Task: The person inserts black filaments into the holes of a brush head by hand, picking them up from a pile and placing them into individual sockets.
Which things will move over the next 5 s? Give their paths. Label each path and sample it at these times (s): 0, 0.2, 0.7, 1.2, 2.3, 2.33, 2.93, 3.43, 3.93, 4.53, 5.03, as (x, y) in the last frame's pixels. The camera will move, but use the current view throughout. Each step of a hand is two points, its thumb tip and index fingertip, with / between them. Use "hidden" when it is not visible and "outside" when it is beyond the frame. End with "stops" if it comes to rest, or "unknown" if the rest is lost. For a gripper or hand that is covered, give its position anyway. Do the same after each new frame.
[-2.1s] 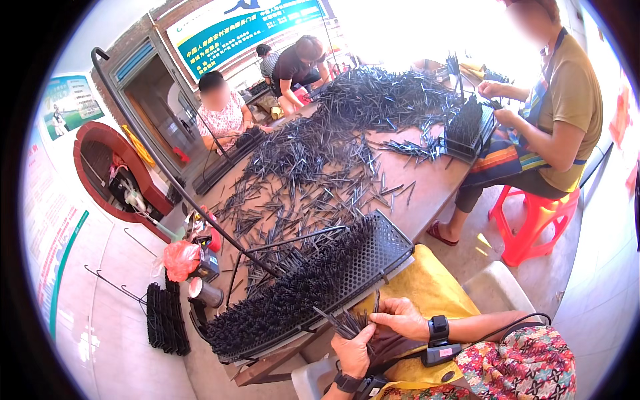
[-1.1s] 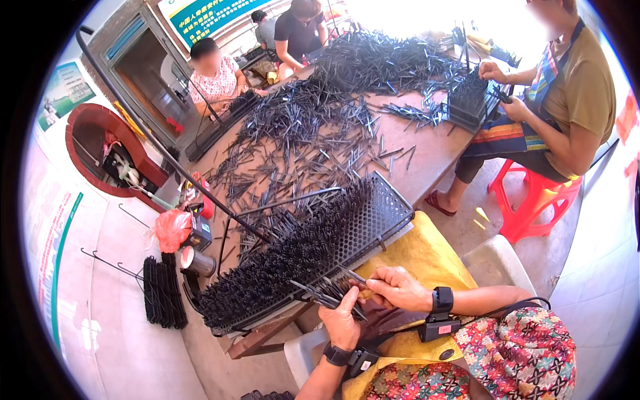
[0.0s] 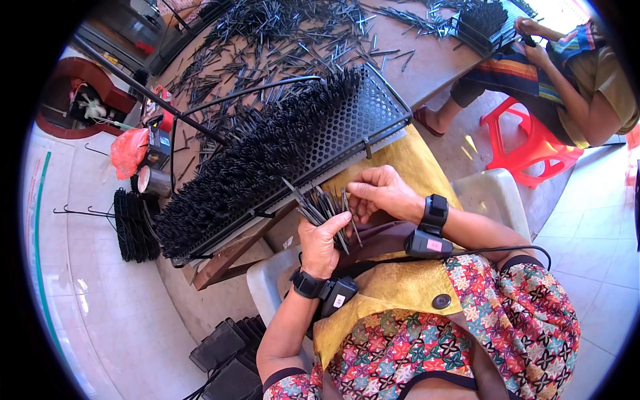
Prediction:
bundle of black filaments: (322, 210) (325, 212) (326, 217) (349, 225) (313, 211) (313, 211) (309, 211) (313, 210) (315, 210) (318, 211) (321, 211)
single black filament: (346, 202) (356, 185) (351, 180) (377, 186) hidden hidden hidden hidden hidden hidden hidden
single black filament: hidden hidden hidden hidden (339, 195) (339, 195) (343, 184) (320, 114) hidden hidden hidden
left hand: (348, 215)/(343, 205) (348, 216)/(343, 210) (349, 221)/(343, 209) (371, 236)/(365, 226) (340, 210)/(341, 211) (339, 210)/(340, 210) (335, 210)/(336, 207) (340, 211)/(340, 211) (346, 214)/(343, 207) stops
right hand: (351, 188)/(350, 196) (367, 187)/(368, 193) (359, 165)/(360, 165) (379, 167)/(382, 158) (325, 141)/(307, 126) (324, 142)/(308, 128) (346, 156)/(352, 147) (322, 121)/(324, 112) (334, 202)/(332, 192) (351, 118)/(352, 112) (318, 137)/(311, 127)

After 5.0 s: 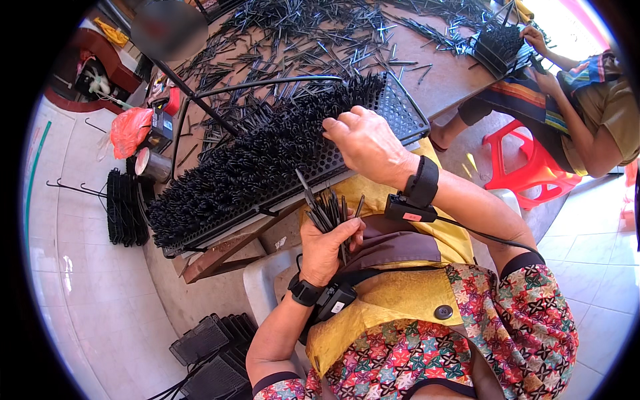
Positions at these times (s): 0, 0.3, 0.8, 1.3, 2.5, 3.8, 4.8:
bundle of black filaments: (329, 214) (338, 218) (345, 222) (323, 216) (319, 215) (328, 219) (317, 215)
left hand: (356, 220)/(351, 214) (365, 231)/(361, 219) (369, 236)/(367, 223) (341, 213)/(340, 201) (343, 216)/(338, 204) (349, 220)/(350, 213) (340, 215)/(335, 205)
right hand: (334, 138)/(329, 127) (323, 152)/(323, 135) (345, 170)/(347, 169) (364, 261)/(365, 247) (341, 132)/(343, 122) (362, 213)/(363, 204) (352, 203)/(361, 191)

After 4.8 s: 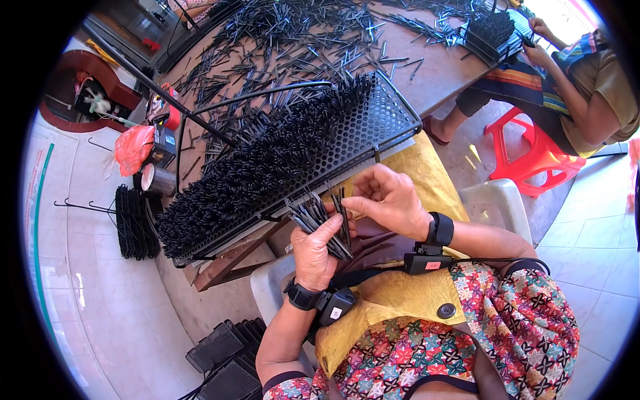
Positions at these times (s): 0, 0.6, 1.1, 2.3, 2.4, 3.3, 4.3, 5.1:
single black filament: (345, 212) (359, 191) (319, 143) hidden hidden hidden hidden hidden
right hand: (348, 205)/(356, 192) (352, 161)/(352, 153) (326, 142)/(325, 133) (324, 161)/(315, 141) (329, 170)/(320, 150) (331, 148)/(324, 132) (343, 147)/(347, 137) (330, 167)/(313, 155)

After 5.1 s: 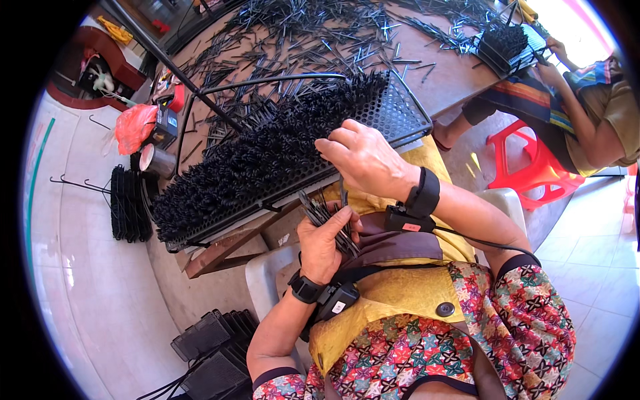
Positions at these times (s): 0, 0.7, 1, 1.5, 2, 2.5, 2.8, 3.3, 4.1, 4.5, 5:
bundle of black filaments: (323, 213) (323, 216) (323, 214) (325, 214) (324, 217) (323, 217) (323, 217) (326, 216) (330, 214) (355, 230) (354, 234)
single black filament: hidden (342, 194) (341, 195) (346, 194) (348, 177) (344, 140) hidden hidden hidden hidden hidden
left hand: (347, 210)/(344, 207) (346, 209)/(344, 207) (345, 210)/(344, 206) (348, 209)/(348, 206) (348, 211)/(345, 206) (346, 210)/(342, 206) (345, 211)/(342, 207) (349, 211)/(347, 207) (353, 212)/(356, 202) (377, 239)/(380, 238) (374, 239)/(374, 230)
right hand: (338, 160)/(323, 146) (336, 163)/(326, 150) (334, 158)/(320, 146) (348, 185)/(345, 168) (358, 144)/(361, 139) (351, 135)/(353, 127) (345, 147)/(341, 137) (343, 161)/(340, 153) (361, 128)/(367, 109) (339, 151)/(336, 135) (335, 161)/(322, 138)

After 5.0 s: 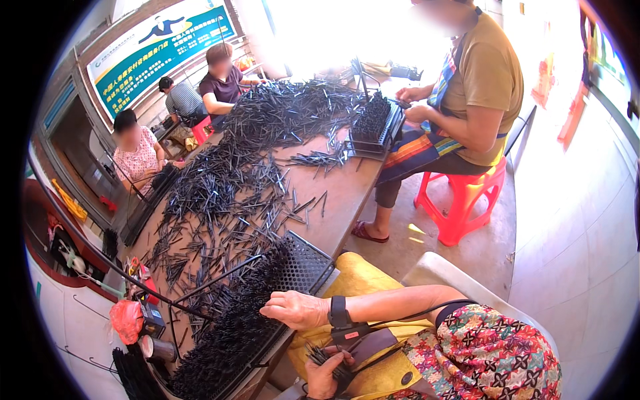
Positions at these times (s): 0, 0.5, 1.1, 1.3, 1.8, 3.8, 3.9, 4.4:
bundle of black filaments: (324, 359) (322, 357) (303, 351) (309, 352) (310, 349) (312, 343) stops
left hand: (340, 355)/(338, 349) (338, 352)/(336, 348) (320, 344)/(321, 339) (327, 346)/(329, 342) (324, 343)/(327, 340) (326, 339)/(327, 333) stops
right hand: (280, 319)/(262, 310) (284, 315)/(278, 310) (315, 337)/(310, 332) (311, 339)/(305, 339) (312, 312)/(312, 309) (285, 243)/(287, 238) (283, 244)/(285, 240) (280, 266)/(279, 257)

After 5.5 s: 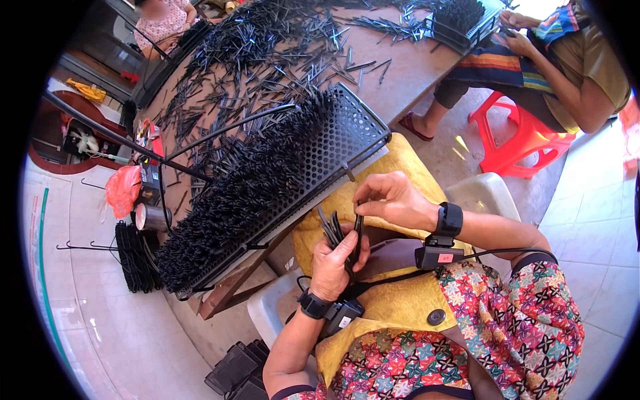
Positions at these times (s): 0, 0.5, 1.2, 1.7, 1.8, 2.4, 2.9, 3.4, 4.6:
bundle of black filaments: (336, 233) (343, 248) (325, 233) (327, 237) (327, 237) (326, 234) (329, 239) (322, 236) (319, 244)
single black filament: hidden hidden hidden (341, 231) (343, 230) (347, 210) (354, 165) (309, 122) hidden
left hand: (353, 233)/(358, 229) (361, 255)/(363, 244) (338, 239)/(345, 230) (345, 240)/(350, 237) (347, 240)/(354, 238) (348, 237)/(354, 231) (347, 250)/(355, 244) (336, 237)/(342, 231) (329, 235)/(336, 225)
right hand: (360, 211)/(359, 203) (344, 112)/(345, 98) (319, 136)/(317, 122) (336, 220)/(336, 215) (339, 217)/(338, 213) (344, 177)/(344, 176) (368, 130)/(367, 128) (313, 124)/(312, 114) (372, 278)/(359, 265)

